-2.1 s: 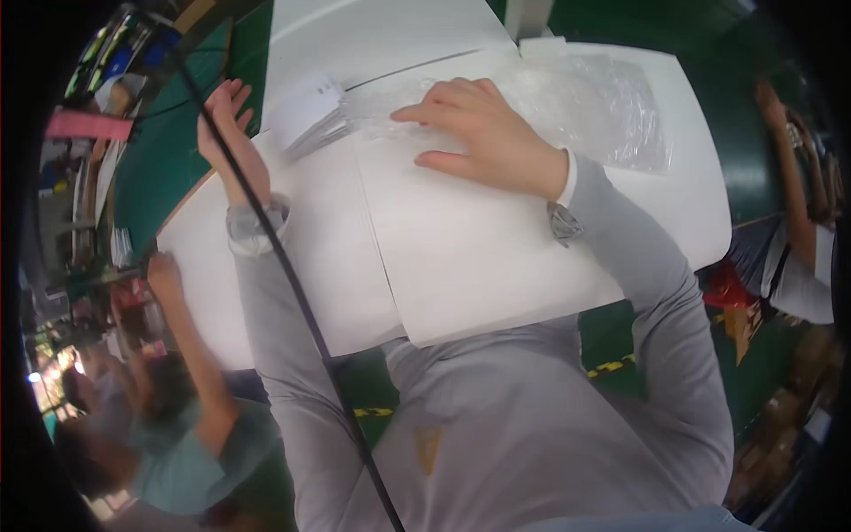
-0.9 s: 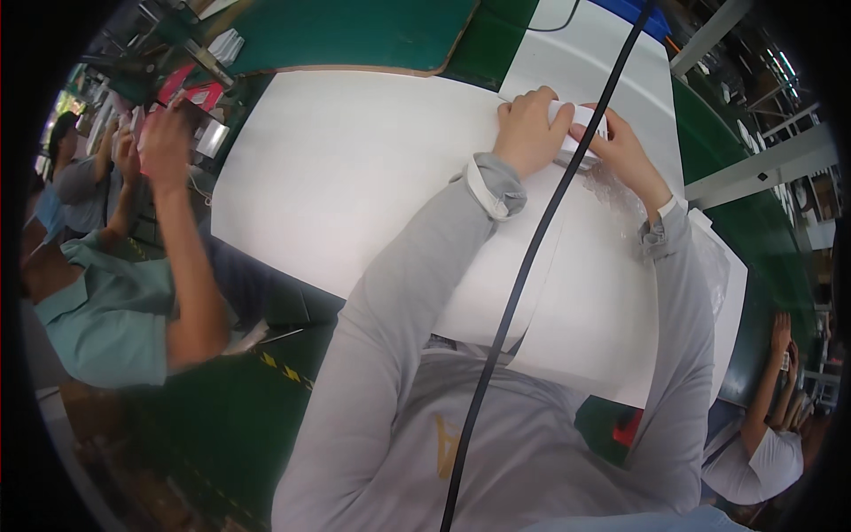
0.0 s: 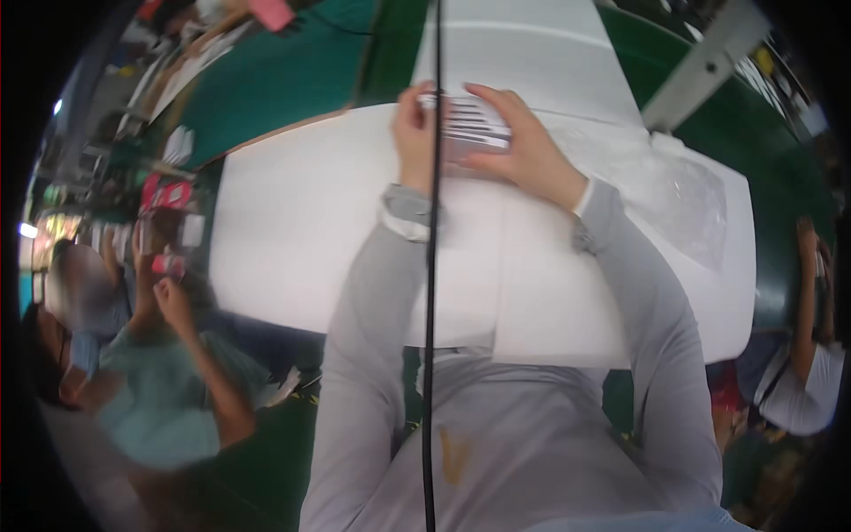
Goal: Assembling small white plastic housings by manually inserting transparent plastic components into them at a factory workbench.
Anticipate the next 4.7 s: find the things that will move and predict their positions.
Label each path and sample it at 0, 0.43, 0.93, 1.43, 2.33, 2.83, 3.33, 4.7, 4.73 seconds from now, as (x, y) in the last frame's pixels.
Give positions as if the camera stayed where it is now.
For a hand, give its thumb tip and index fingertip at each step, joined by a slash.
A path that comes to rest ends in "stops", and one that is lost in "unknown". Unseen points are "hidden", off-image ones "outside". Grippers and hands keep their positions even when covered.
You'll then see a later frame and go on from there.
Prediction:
stack of white plastic housings: (468, 128) (456, 130) (465, 126) (470, 137) (473, 134) (471, 136) (473, 138) (483, 146) (485, 145)
left hand: (438, 103)/(427, 84) (428, 105)/(434, 93) (433, 111)/(442, 98) (459, 118)/(454, 104) (472, 122)/(461, 107) (469, 126)/(454, 107) (462, 127)/(454, 114) stops
right hand: (466, 160)/(466, 90) (444, 166)/(463, 85) (455, 126)/(462, 94) (467, 136)/(470, 105) (480, 129)/(475, 100) (478, 136)/(468, 108) (477, 134)/(468, 111) (494, 179)/(456, 118) (492, 179)/(456, 118)

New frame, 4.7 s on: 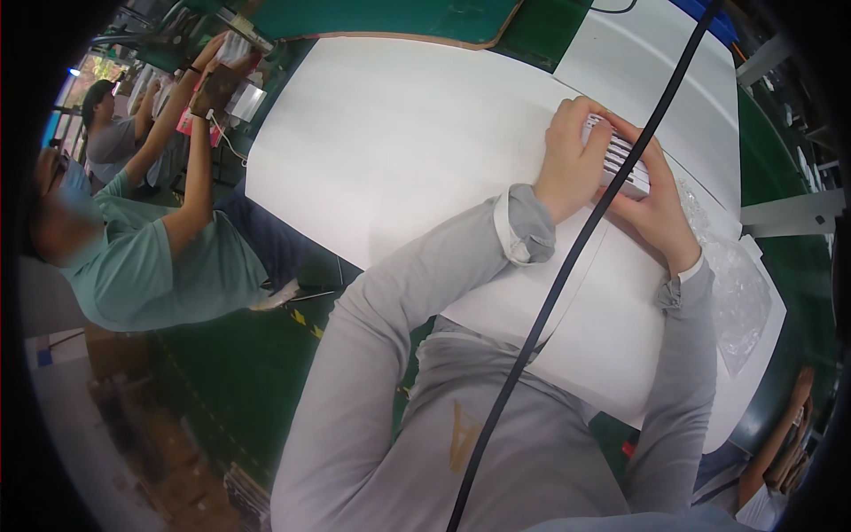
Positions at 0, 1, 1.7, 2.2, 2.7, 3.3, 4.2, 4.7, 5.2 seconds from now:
stack of white plastic housings: (618, 158) (545, 101) (781, 386) (776, 382) (785, 379) (785, 379) hidden hidden hidden
left hand: (597, 124)/(601, 118) (535, 66)/(553, 54) (565, 108)/(570, 121) (548, 103)/(553, 112) (559, 106)/(564, 121) (660, 166)/(661, 142) (666, 235)/(670, 175) (660, 235)/(677, 183) (659, 279)/(700, 258)
right hand: (608, 192)/(608, 120) (597, 182)/(615, 124) (786, 378)/(785, 376) (784, 378)/(774, 381) unknown

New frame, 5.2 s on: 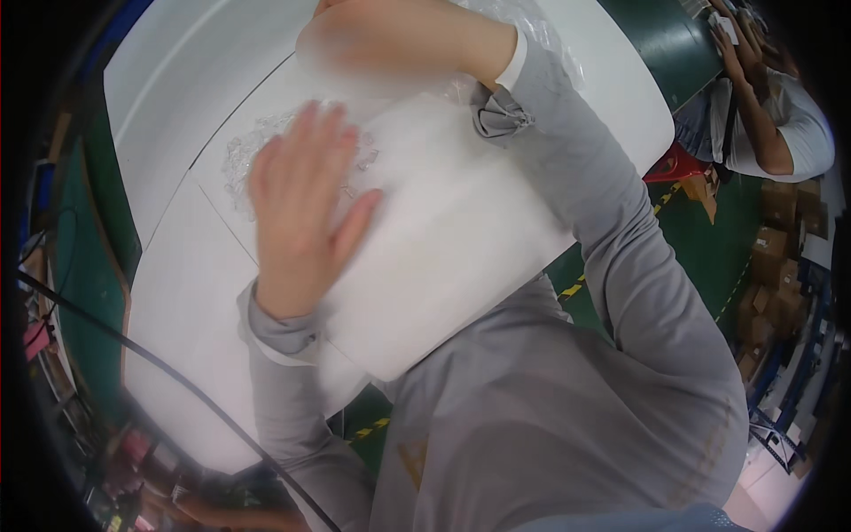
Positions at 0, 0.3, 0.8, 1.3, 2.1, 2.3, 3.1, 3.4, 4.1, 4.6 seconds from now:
left hand: (361, 191)/(341, 120) (389, 203)/(370, 137) (384, 211)/(362, 142) (246, 196)/(211, 147) (251, 186)/(228, 146) (232, 182)/(221, 147) (209, 165)/(214, 128) (203, 165)/(212, 126) (145, 206)/(156, 162) (142, 205)/(144, 176)
right hand: (335, 56)/(321, 42) (347, 49)/(326, 35) (340, 59)/(321, 46) (234, 205)/(215, 158) (254, 182)/(220, 142) (254, 189)/(227, 148) (295, 248)/(240, 182) (289, 247)/(238, 188) (227, 172)/(188, 138) (181, 187)/(151, 157)

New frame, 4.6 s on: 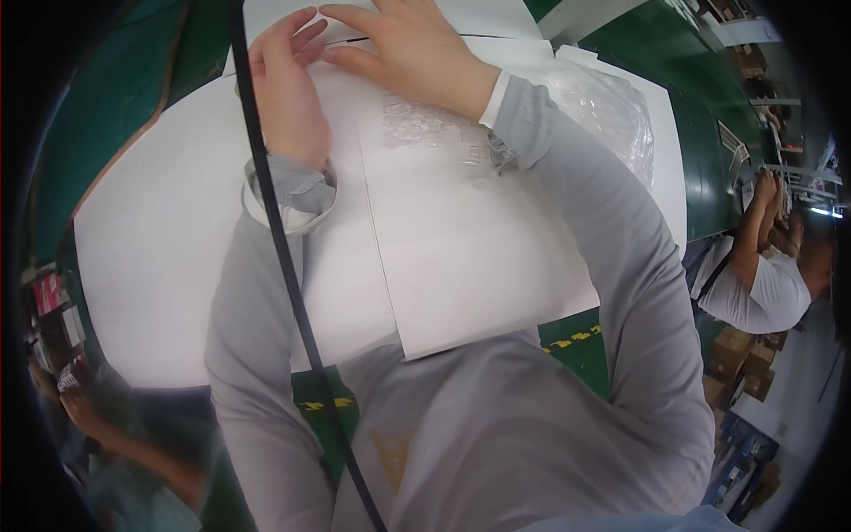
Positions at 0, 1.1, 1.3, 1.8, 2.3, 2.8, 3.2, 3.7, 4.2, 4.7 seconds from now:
stack of white plastic housings: hidden hidden hidden (176, 252) (176, 252) (176, 252) (179, 242) (219, 135) (230, 137) (230, 137)
white plastic housing: hidden hidden hidden hidden hidden hidden hidden hidden (219, 102) (168, 134)
left hand: (285, 29)/(302, 11) (310, 30)/(332, 19) (308, 31)/(326, 23) (359, 24)/(366, 26) (420, 177)/(422, 170) (136, 303)/(137, 278) (152, 246)/(156, 219) (193, 118)/(193, 107) (160, 121)/(156, 128) (135, 140)/(136, 154)
right hand: (333, 50)/(331, 2) (391, 30)/(385, 33) (405, 27)/(393, 32) (489, 47)/(469, 35) (519, 55)/(498, 54) (310, 123)/(294, 103) (232, 131)/(258, 121) (235, 83)/(237, 97) (490, 22)/outside (532, 35)/(534, 19)

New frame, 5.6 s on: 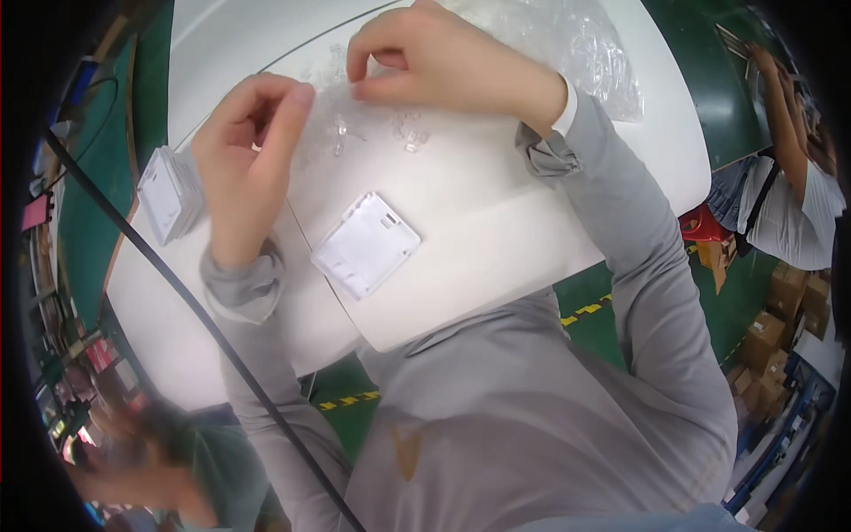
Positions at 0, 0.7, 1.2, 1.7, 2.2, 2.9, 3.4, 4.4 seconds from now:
white plastic housing: (366, 245) (366, 245) (344, 165) (315, 142) (311, 142) (308, 146) (331, 231) (207, 107)
small clear plastic insert: (352, 88) (333, 104) (363, 29) (333, 84) (327, 86) (325, 129) (337, 214) hidden
left hand: (310, 107)/(304, 100) (311, 111)/(337, 108) (332, 156)/(325, 128) (308, 118)/(301, 94) (319, 125)/(308, 94) (309, 161)/(300, 124) (335, 280)/(344, 234) (209, 134)/(207, 73)
right hand: (372, 96)/(369, 84) (337, 100)/(327, 82) (365, 43)/(363, 31) (349, 96)/(336, 83) (345, 87)/(334, 72) (338, 139)/(334, 130) (344, 211)/(340, 196) (325, 128)/(348, 114)

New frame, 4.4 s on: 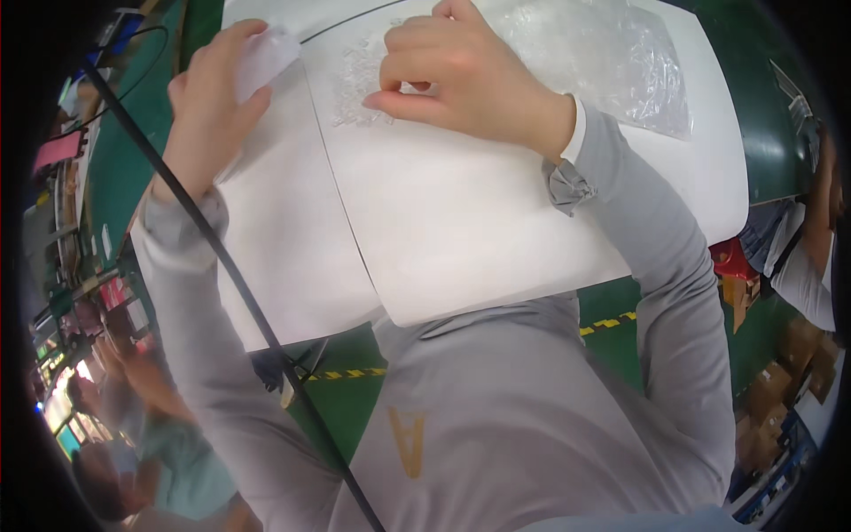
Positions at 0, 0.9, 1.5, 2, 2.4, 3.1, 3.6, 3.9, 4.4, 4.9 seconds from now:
white plastic housing: (262, 63) (273, 71) (281, 78) stops
white plastic housing: hidden hidden hidden hidden (216, 124) (222, 125) (409, 199) (419, 199) (438, 194) (369, 150)
small clear plastic insert: hidden hidden (369, 62) (372, 71) (391, 68) (381, 85) (391, 82) (407, 143) (426, 146) (388, 173)
left hand: (261, 88)/(266, 30) (345, 16)/(344, 21) (355, 66)/(381, 75) (358, 73)/(384, 78) (156, 132)/(160, 140) (200, 128)/(199, 144) (369, 158)/(363, 153) (391, 172)/(378, 168) (409, 168)/(390, 167) (356, 200)/(352, 166)
right hand: (382, 98)/(407, 88) (393, 60)/(414, 59) (388, 69)/(380, 54) (386, 80)/(373, 60) (403, 76)/(398, 63) (388, 102)/(390, 89) (411, 68)/(410, 61) (418, 149)/(426, 142) (439, 153)/(453, 149) (397, 167)/(383, 155)

